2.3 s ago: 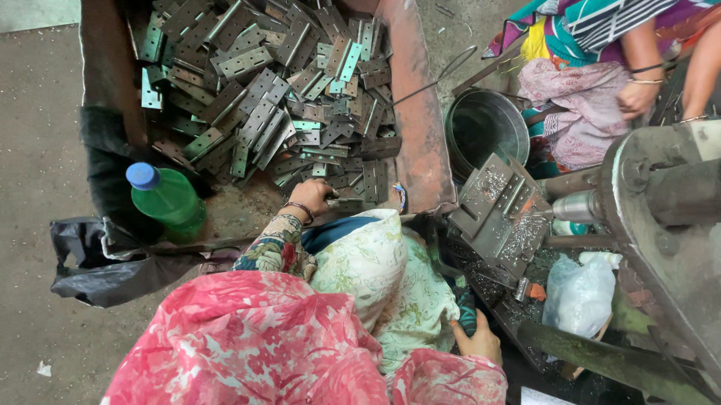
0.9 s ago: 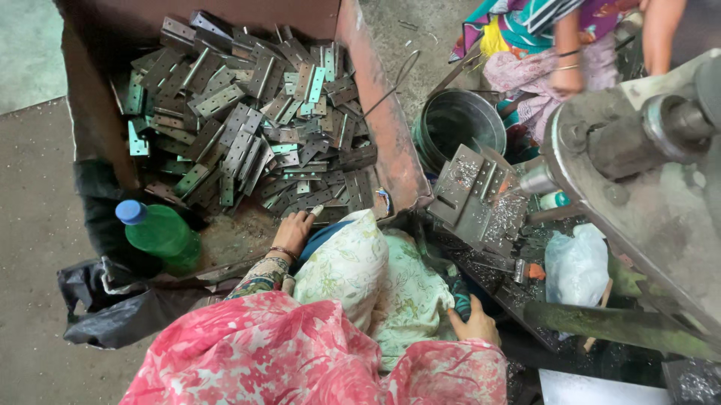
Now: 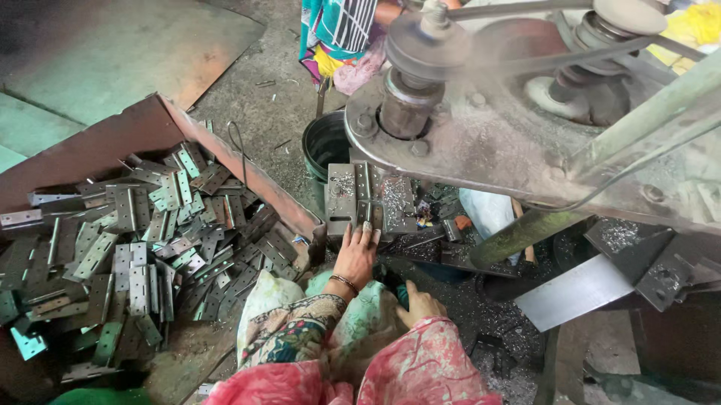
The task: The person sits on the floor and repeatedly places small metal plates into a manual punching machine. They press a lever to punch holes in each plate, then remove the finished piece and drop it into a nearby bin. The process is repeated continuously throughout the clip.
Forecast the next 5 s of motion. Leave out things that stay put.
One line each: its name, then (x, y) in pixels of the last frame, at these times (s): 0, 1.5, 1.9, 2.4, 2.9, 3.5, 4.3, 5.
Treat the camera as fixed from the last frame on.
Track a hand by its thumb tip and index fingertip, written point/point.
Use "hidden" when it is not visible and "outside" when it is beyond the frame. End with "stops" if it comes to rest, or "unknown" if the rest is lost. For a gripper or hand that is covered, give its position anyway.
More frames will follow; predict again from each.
machine lever with teal grip: (403, 295) (399, 311) (398, 316) (401, 310) (403, 302) (400, 311) (396, 285) hidden
steel hinge plate: (366, 218) (366, 202) (366, 201) (366, 195) (367, 190) (366, 192) (369, 237) (365, 226)
left hand: (372, 252)/(376, 228) (369, 233)/(364, 226) (366, 226)/(364, 219) (364, 215)/(362, 206) (364, 210)/(362, 208) (362, 215)/(360, 211) (358, 246)/(360, 231) (359, 242)/(353, 224)
right hand: (398, 307)/(411, 278) (398, 323)/(409, 297) (396, 329)/(408, 303) (398, 322)/(411, 297) (402, 323)/(413, 301) (397, 325)/(407, 302) (398, 284)/(410, 266) (375, 254)/(375, 238)

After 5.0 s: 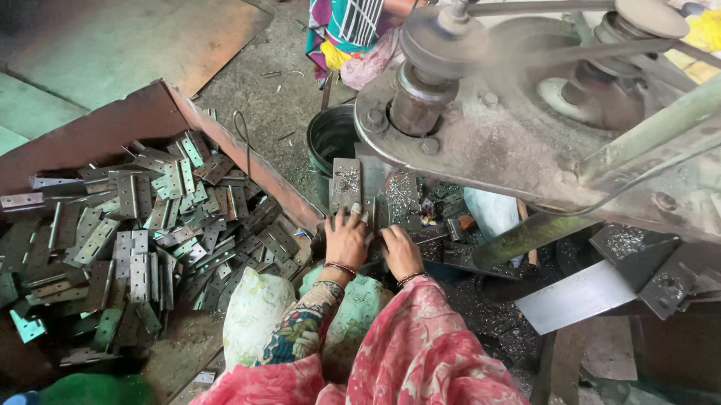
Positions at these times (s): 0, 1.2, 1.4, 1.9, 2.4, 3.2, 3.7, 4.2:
machine lever with teal grip: hidden (405, 306) (409, 301) (408, 295) (409, 302) (417, 288) (417, 290) (409, 290)
steel hinge plate: (374, 217) (378, 194) (376, 187) (378, 177) (378, 170) stops
steel hinge plate: hidden hidden hidden hidden hidden (259, 260) (249, 237) (382, 215)
left hand: (368, 233)/(362, 215) (375, 217)/(373, 211) (372, 210)/(371, 202) (373, 209)/(371, 200) (375, 203)/(373, 191) (260, 272)/(263, 258) (252, 249)/(238, 238) (385, 246)/(385, 230)
right hand: (383, 245)/(384, 230) (401, 323)/(414, 296) (405, 319)/(417, 291) (406, 314)/(417, 285) (406, 313)/(417, 286) (412, 300)/(425, 272) (410, 304)/(423, 275) (406, 306)/(420, 276)

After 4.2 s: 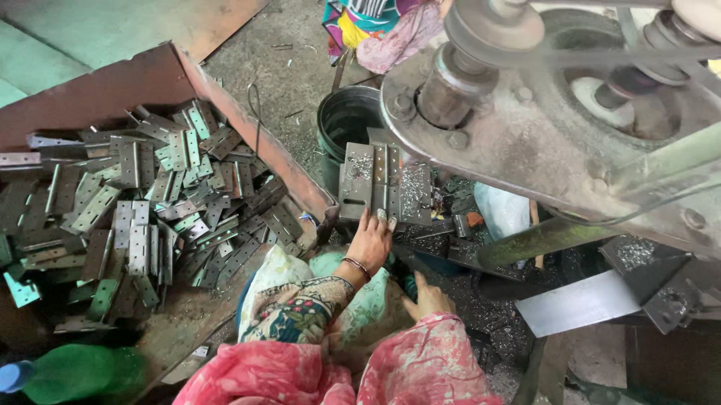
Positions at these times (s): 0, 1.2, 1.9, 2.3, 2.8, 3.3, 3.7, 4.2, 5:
machine lever with teal grip: (408, 283) (403, 295) (405, 289) (402, 301) (403, 287) (409, 267) hidden hidden (405, 287)
steel hinge plate: (384, 206) (383, 175) (382, 168) (383, 164) (378, 209) (386, 220) (403, 206) (378, 206) (379, 198)
left hand: (386, 238)/(386, 222) (376, 206)/(376, 195) (375, 189)/(374, 184) (377, 184)/(375, 178) (374, 241)/(371, 216) (374, 229)/(379, 211) (371, 209)/(377, 192) (378, 232)/(373, 215) (380, 222)/(373, 215)
right hand: (404, 299)/(419, 270) (397, 312)/(410, 285) (403, 311)/(414, 284) (397, 312)/(411, 290) (400, 303)/(414, 278) (404, 269)/(418, 251) (422, 224)/(427, 214) (393, 250)/(395, 224) (405, 307)/(417, 280)

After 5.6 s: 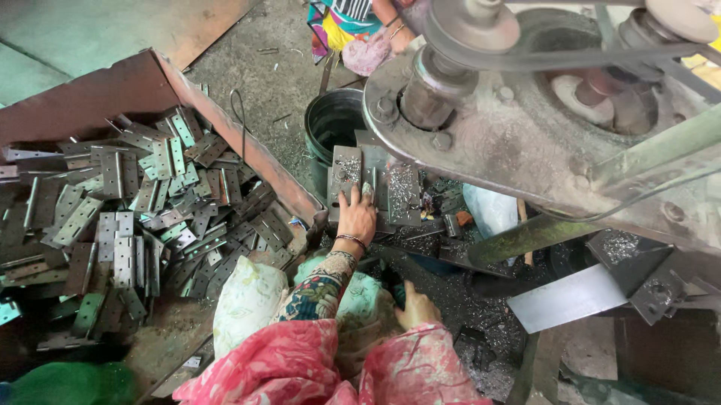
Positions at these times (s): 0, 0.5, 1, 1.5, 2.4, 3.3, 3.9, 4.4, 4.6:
machine lever with teal grip: (398, 292) (401, 291) (405, 299) (401, 303) (401, 307) (408, 276) (411, 284) (406, 285) (405, 289)
steel hinge plate: (374, 188) (378, 179) (380, 179) (378, 168) (379, 167) (375, 162) stops
left hand: (375, 212)/(369, 207) (374, 201)/(371, 193) (375, 212)/(371, 202) (376, 204)/(372, 198) (371, 204)/(370, 185) (259, 256)/(260, 241) (280, 230)/(272, 210) (262, 237)/(263, 225) (264, 226)/(271, 215)
right hand: (397, 313)/(409, 284) (400, 311)/(412, 282) (401, 310)/(414, 281) (396, 315)/(410, 289) (397, 309)/(410, 282) (402, 291)/(416, 262) (403, 296)/(417, 268) (400, 299)/(415, 269) (399, 302)/(413, 272)

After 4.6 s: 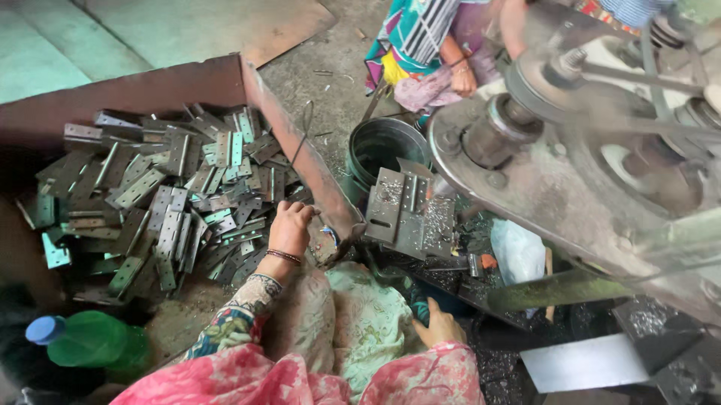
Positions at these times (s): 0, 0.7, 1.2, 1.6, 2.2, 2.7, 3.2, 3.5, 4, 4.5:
machine lever with teal grip: (421, 312) (418, 305) (418, 307) (416, 323) (409, 329) (410, 325) (404, 334) (408, 332) (414, 314) (422, 299)
steel hinge plate: (310, 220) (405, 226) (410, 221) (409, 219) (411, 211) (414, 194) (414, 194) (412, 198) (404, 235) (416, 253)
left hand: (306, 222)/(315, 213) (403, 250)/(405, 229) (403, 242)/(403, 228) (401, 236)/(406, 218) (403, 227)/(406, 214) (405, 217)/(404, 209) (407, 211)/(406, 203) (404, 215)/(403, 208) (395, 259)/(397, 239) (405, 254)/(410, 242)
right hand: (414, 322)/(431, 296) (410, 319)/(428, 293) (412, 321)/(430, 297) (410, 331)/(426, 309) (404, 337)/(421, 314) (401, 337)/(419, 319) (400, 340)/(418, 322) (400, 341)/(416, 322) (406, 331)/(419, 313) (428, 290)/(438, 278)

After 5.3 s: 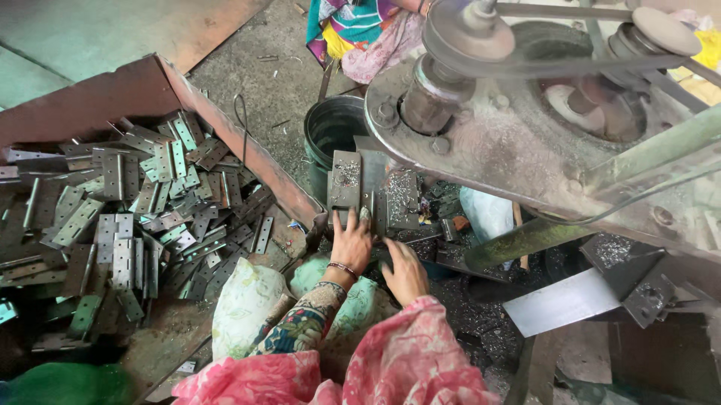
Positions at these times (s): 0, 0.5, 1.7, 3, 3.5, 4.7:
machine lever with teal grip: (399, 294) (397, 303) (404, 298) (418, 285) (414, 286) (411, 289)
steel hinge plate: (373, 215) (377, 200) (381, 176) (376, 172) stops
left hand: (372, 237)/(366, 228) (374, 226)/(371, 219) (376, 196)/(374, 188) (179, 269)/(152, 254) (155, 272)/(141, 254) (238, 232)/(240, 219)
right hand: (383, 265)/(387, 241) (390, 315)/(402, 285) (401, 317)/(412, 287) (411, 300)/(425, 271) (408, 300)/(422, 273) (404, 301)/(417, 274)

